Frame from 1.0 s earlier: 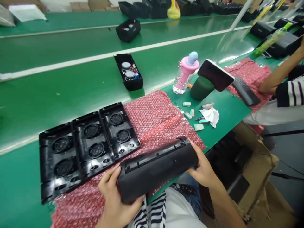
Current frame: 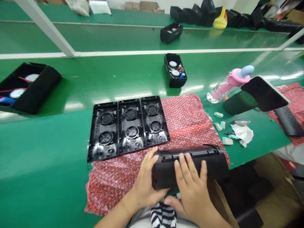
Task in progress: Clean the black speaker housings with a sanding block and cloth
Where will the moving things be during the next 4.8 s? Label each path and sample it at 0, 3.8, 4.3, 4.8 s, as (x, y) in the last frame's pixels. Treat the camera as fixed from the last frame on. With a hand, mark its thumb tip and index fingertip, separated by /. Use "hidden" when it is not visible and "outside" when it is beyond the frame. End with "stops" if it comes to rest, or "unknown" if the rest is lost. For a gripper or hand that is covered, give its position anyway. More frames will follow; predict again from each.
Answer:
black Merkury speaker: (190, 167) (179, 168) (181, 166) (183, 164)
white cloth: (243, 133) (185, 159) (239, 144) (218, 133)
red and black marker pen: (232, 136) (232, 136) (232, 136) (241, 134)
left hand: (165, 181)/(157, 157) (165, 174)/(165, 157) unknown
right hand: (162, 199)/(173, 164) (196, 151)/(201, 166) (237, 135)/(237, 138) (237, 130)/(240, 131)

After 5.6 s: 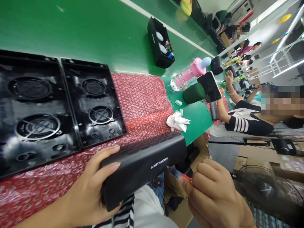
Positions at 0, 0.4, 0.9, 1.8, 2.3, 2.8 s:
red and black marker pen: (181, 175) (178, 172) (177, 174) (176, 185) (141, 206) (153, 187)
left hand: (118, 184)/(118, 163) (118, 185)/(118, 163) (118, 186)/(118, 162) (118, 189)/(121, 164) (121, 193)/(122, 166) (120, 192)/(121, 165)
right hand: (186, 180)/(195, 198) (184, 183)/(186, 190) (180, 177)/(190, 193) (179, 182)/(190, 204) (144, 196)/(160, 225) (154, 185)/(172, 208)

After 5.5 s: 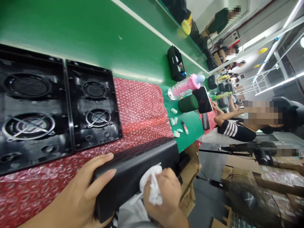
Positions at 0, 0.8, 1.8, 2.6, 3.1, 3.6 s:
white cloth: (152, 184) (173, 163) (125, 203) (118, 223) (110, 218) (122, 226)
right hand: (162, 169)/(160, 177) (177, 154)/(178, 168) (134, 187)/(135, 196) (124, 218)/(133, 220) outside/(128, 220) (129, 215)/(138, 224)

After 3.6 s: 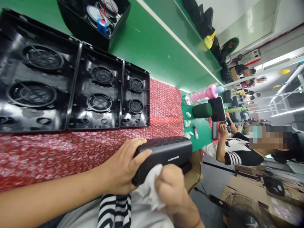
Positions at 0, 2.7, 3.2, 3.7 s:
white cloth: (152, 186) (205, 157) (198, 145) (200, 137)
right hand: (159, 178)/(162, 189) (197, 150)/(194, 152) (190, 147)/(193, 139) (198, 144)/(194, 132)

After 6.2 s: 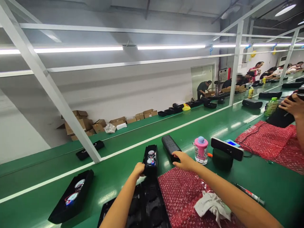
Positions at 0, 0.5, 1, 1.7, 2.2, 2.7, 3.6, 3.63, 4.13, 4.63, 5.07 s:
black Merkury speaker: (171, 148) (181, 143) stops
black speaker housing with drivers and wires: (151, 160) (175, 193) (180, 209) (167, 205) (175, 208) (174, 207) (177, 208) (178, 207) (120, 204) (130, 183) (126, 193)
black speaker cover panel: (154, 203) (154, 203) (151, 198) (196, 188) (189, 192) (188, 190) (190, 195) (190, 195) hidden hidden hidden
right hand: (171, 162)/(171, 156) (174, 174)/(171, 179) (178, 180)/(177, 183) (182, 194)/(187, 171) (175, 209)/(180, 179) (175, 204)/(180, 179) (179, 179)/(181, 176) (180, 178)/(182, 179) (134, 207)/(141, 166) (134, 187)/(137, 165) (128, 202)/(137, 165)

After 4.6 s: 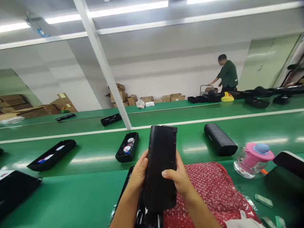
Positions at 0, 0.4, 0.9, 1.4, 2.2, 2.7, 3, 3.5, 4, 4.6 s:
black speaker housing with drivers and wires: (161, 168) (158, 176) (153, 164) (155, 179) (162, 208) (162, 207) (165, 207) (172, 198) (167, 196) (176, 191)
left hand: (148, 155)/(153, 149) (162, 191)/(151, 155) (157, 186)/(144, 157) unknown
right hand: (163, 172)/(166, 147) (157, 188)/(167, 148) (154, 195)/(163, 149) outside/(166, 152) outside/(175, 165) outside/(178, 165) outside/(176, 162) (181, 196)/(173, 159) (179, 185)/(172, 157) (197, 181)/(172, 164)

